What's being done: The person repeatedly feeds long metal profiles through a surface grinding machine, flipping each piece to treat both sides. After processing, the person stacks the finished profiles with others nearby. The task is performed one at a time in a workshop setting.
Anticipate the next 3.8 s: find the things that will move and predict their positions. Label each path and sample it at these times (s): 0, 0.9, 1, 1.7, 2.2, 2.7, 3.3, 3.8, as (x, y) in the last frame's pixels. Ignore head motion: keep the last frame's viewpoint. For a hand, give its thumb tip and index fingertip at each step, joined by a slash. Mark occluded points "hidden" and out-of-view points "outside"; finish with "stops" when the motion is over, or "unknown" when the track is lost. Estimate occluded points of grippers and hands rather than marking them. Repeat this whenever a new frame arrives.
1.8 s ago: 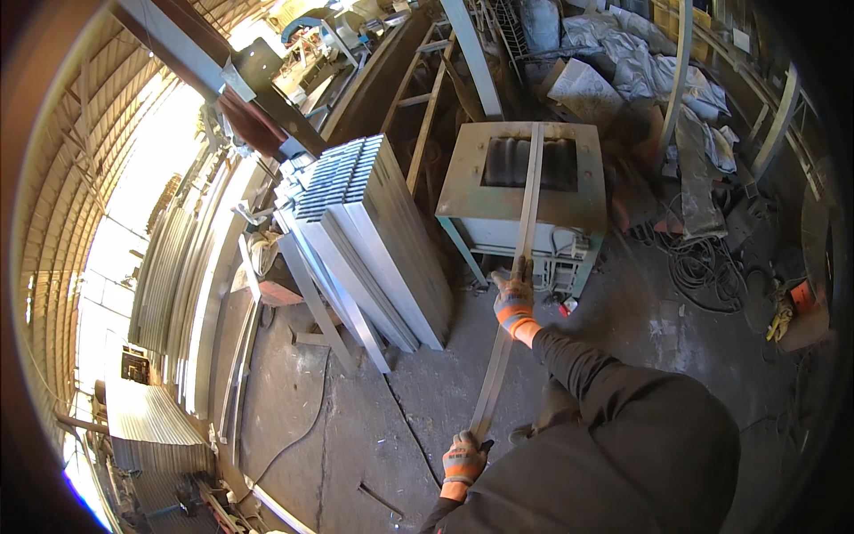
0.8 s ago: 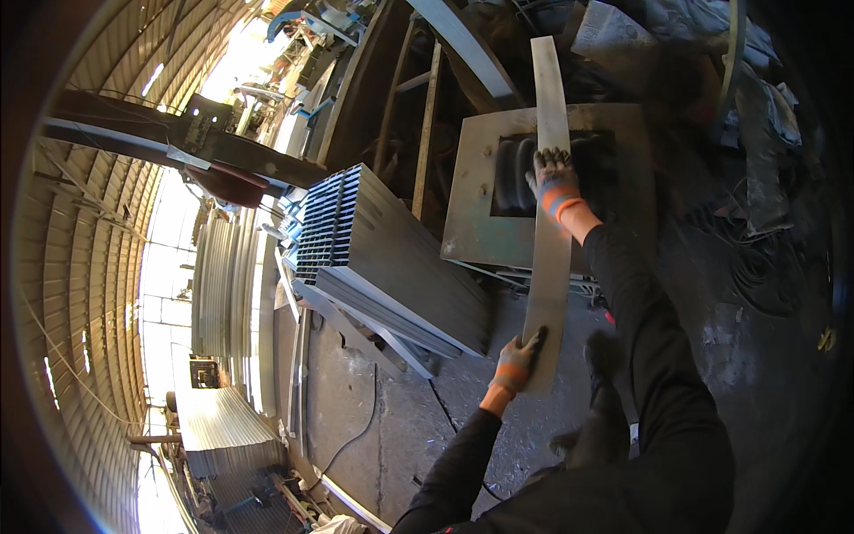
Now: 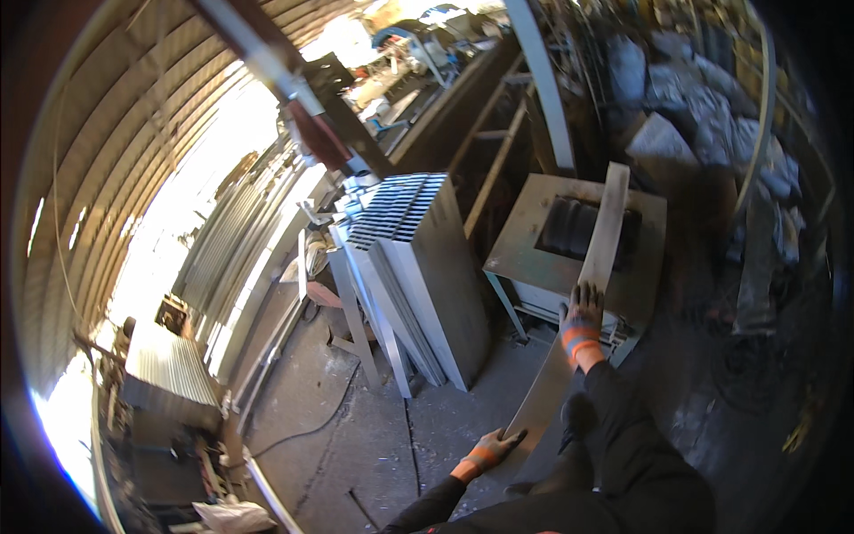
pair of long silver metal profiles: (578, 320) (536, 394) (539, 368) (582, 261) (540, 359) (464, 447) (261, 379) (469, 432)
left hand: (524, 433)/(516, 437) (469, 520)/(453, 507) (483, 489)/(463, 484) (557, 356)/(536, 348) (488, 479)/(466, 470) (409, 526)/(391, 519) (323, 511)/(281, 491) outside
right hand: (564, 304)/(579, 285) (528, 383)/(541, 359) (535, 352)/(555, 327) (581, 235)/(589, 216) (531, 349)/(543, 326) (463, 468)/(444, 447) (302, 428)/(304, 404) (480, 394)/(489, 371)

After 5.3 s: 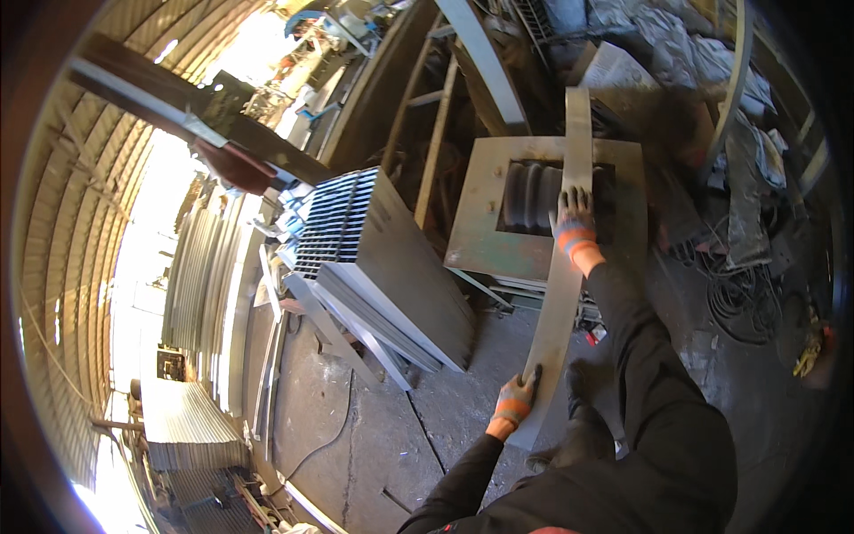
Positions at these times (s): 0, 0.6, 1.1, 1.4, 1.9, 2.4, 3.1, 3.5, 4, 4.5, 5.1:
pair of long silver metal profiles: (567, 267) (533, 397) (530, 389) (550, 283) (560, 227) (540, 330) (523, 399) (560, 277) (559, 258) (533, 369) (536, 331)
left hand: (535, 373)/(528, 376) (484, 499)/(481, 497) (490, 513)/(479, 495) (525, 429)/(500, 420) (547, 356)/(522, 340) (512, 468)/(491, 456) (480, 504)/(482, 494) (532, 382)/(523, 386) (536, 353)/(526, 359) (491, 475)/(485, 468) (500, 473)/(478, 462)
right hand: (552, 213)/(564, 191) (516, 366)/(537, 340) (519, 347)/(532, 320) (535, 235)/(559, 209) (558, 178)/(562, 155) (539, 279)/(545, 251) (534, 357)/(541, 333) (544, 233)/(558, 209) (545, 210)/(558, 188) (518, 337)/(540, 309) (527, 302)/(547, 268)

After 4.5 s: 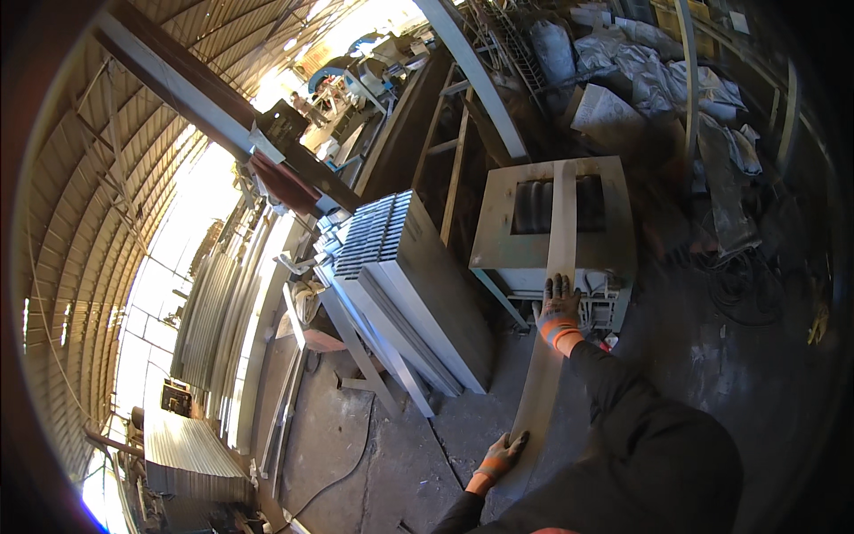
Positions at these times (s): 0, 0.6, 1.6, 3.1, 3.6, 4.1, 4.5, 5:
pair of long silver metal profiles: (552, 327) (550, 291) (558, 266) (528, 422) (517, 414) (549, 339) (570, 263) (567, 223)
left hand: (525, 435)/(518, 438) (534, 429)/(512, 422) (551, 388)/(531, 382) (488, 528)/(497, 516) outside/(487, 520) (528, 460)/(529, 455) (560, 344)/(557, 355) (566, 291)/(566, 305)
right hand: (536, 303)/(551, 279) (541, 275)/(553, 245) (552, 241)/(557, 220) (533, 427)/(517, 424) (525, 410)/(513, 407) (548, 328)/(568, 301) (552, 246)/(564, 224) (547, 203)/(557, 185)

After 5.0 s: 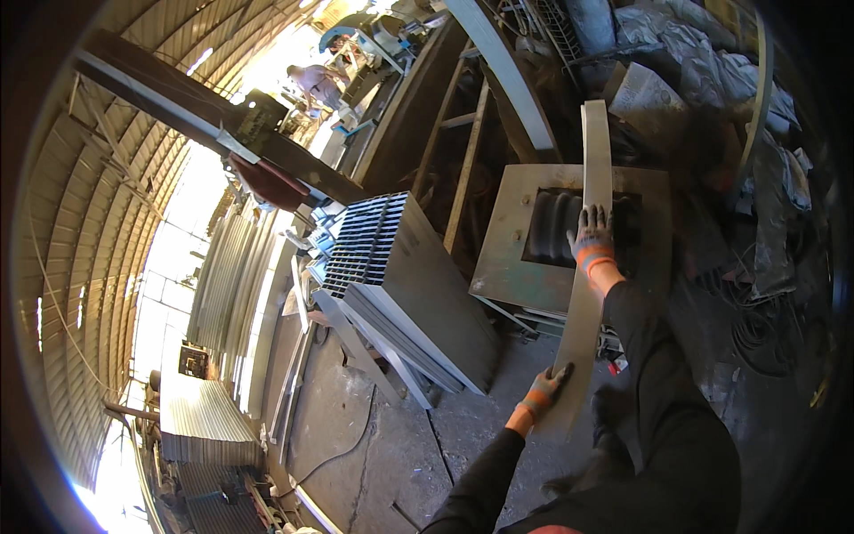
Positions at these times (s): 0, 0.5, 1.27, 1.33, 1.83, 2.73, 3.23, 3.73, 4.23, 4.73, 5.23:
pair of long silver metal profiles: (590, 267) (557, 395) (552, 365) (556, 350) (587, 254) (508, 450) (572, 315) (584, 291) (541, 424) (545, 374) (576, 283)
left hand: (571, 363)/(569, 367) (510, 493)/(512, 486) (517, 499)/(496, 472) (528, 479)/(506, 448) (568, 376)/(559, 341) outside/(445, 520) (535, 424)/(533, 424) (558, 385)/(564, 384) (490, 522)/(493, 514) (506, 501)/(485, 496) (546, 407)/(526, 393)
right hand: (570, 231)/(585, 208) (542, 371)/(560, 341) (551, 333)/(570, 302) (560, 306)/(575, 278) (584, 217)/(589, 190) (521, 416)/(536, 390) (561, 273)/(572, 252) (570, 242)/(581, 221) (519, 410)/(540, 385) (535, 357)/(556, 323) (565, 241)/(575, 227)

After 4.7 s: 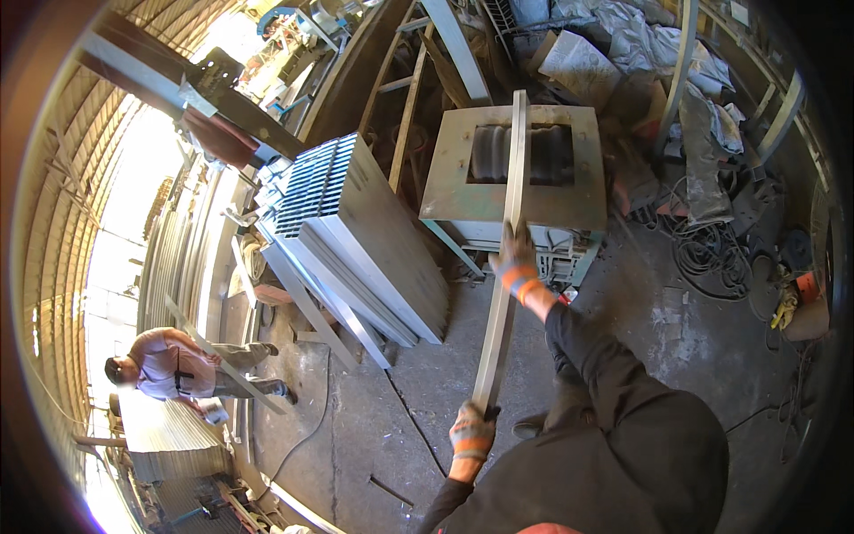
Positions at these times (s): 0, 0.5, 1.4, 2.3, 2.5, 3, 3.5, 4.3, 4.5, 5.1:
pair of long silver metal profiles: (507, 267) (521, 187) (481, 423) (483, 426) (464, 432) (464, 418) (452, 390) (455, 365) (452, 373) (425, 389)
left hand: (497, 410)/(474, 410) (514, 300)/(492, 289) (463, 520)/(452, 508) (458, 505)/(455, 485) (443, 501)/(443, 482) (444, 495)/(443, 487) (447, 484)/(455, 465) (446, 483)/(445, 469) (461, 489)/(463, 473) (406, 489)/(440, 481)
right hand: (494, 256)/(509, 220) (506, 159)/(514, 149) (487, 347)/(489, 339) (516, 377)/(503, 352) (504, 373)/(470, 359) (479, 368)/(455, 359) (448, 385)/(429, 373) (462, 360)/(446, 342) (449, 359)/(453, 327) (414, 410)/(448, 359)

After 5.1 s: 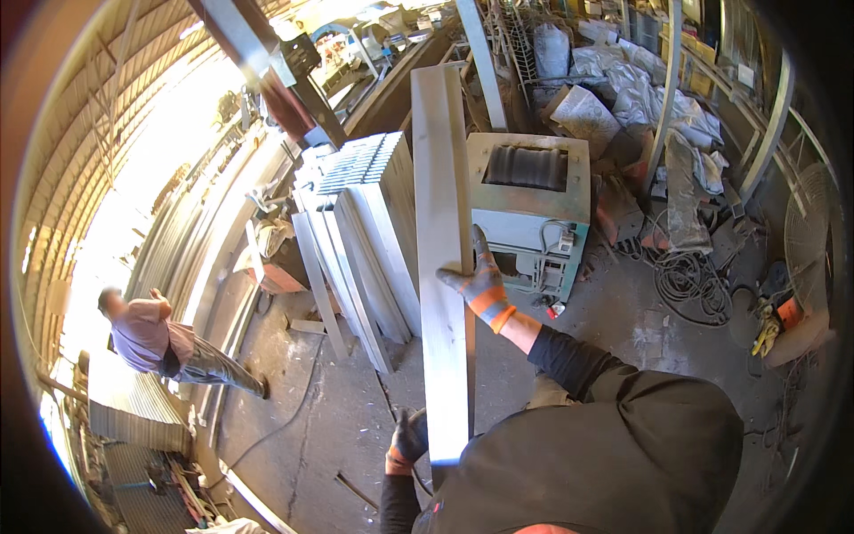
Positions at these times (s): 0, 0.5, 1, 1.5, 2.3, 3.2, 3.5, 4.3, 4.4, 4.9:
pair of long silver metal profiles: (446, 274) (488, 263) (525, 218) (527, 199) (501, 287) (523, 188) (518, 205) (494, 313) (493, 314) (489, 339)
left hand: (400, 410)/(434, 407) (457, 394)/(481, 394) (503, 299)/(517, 302) (510, 264)/(525, 268) (479, 400)/(471, 390) (523, 234)/(503, 237) (514, 269)/(496, 270) (460, 429)/(441, 422) (457, 431)/(444, 426) (429, 434)/(428, 429)
right hand: (440, 271)/(473, 226) (469, 274)/(501, 244) (510, 204)/(520, 186) (516, 176)/(520, 163) (484, 285)/(498, 251) (511, 159)/(520, 150) (509, 182)/(517, 169) (485, 291)/(512, 272) (482, 295)/(509, 275) (504, 312)/(505, 303)

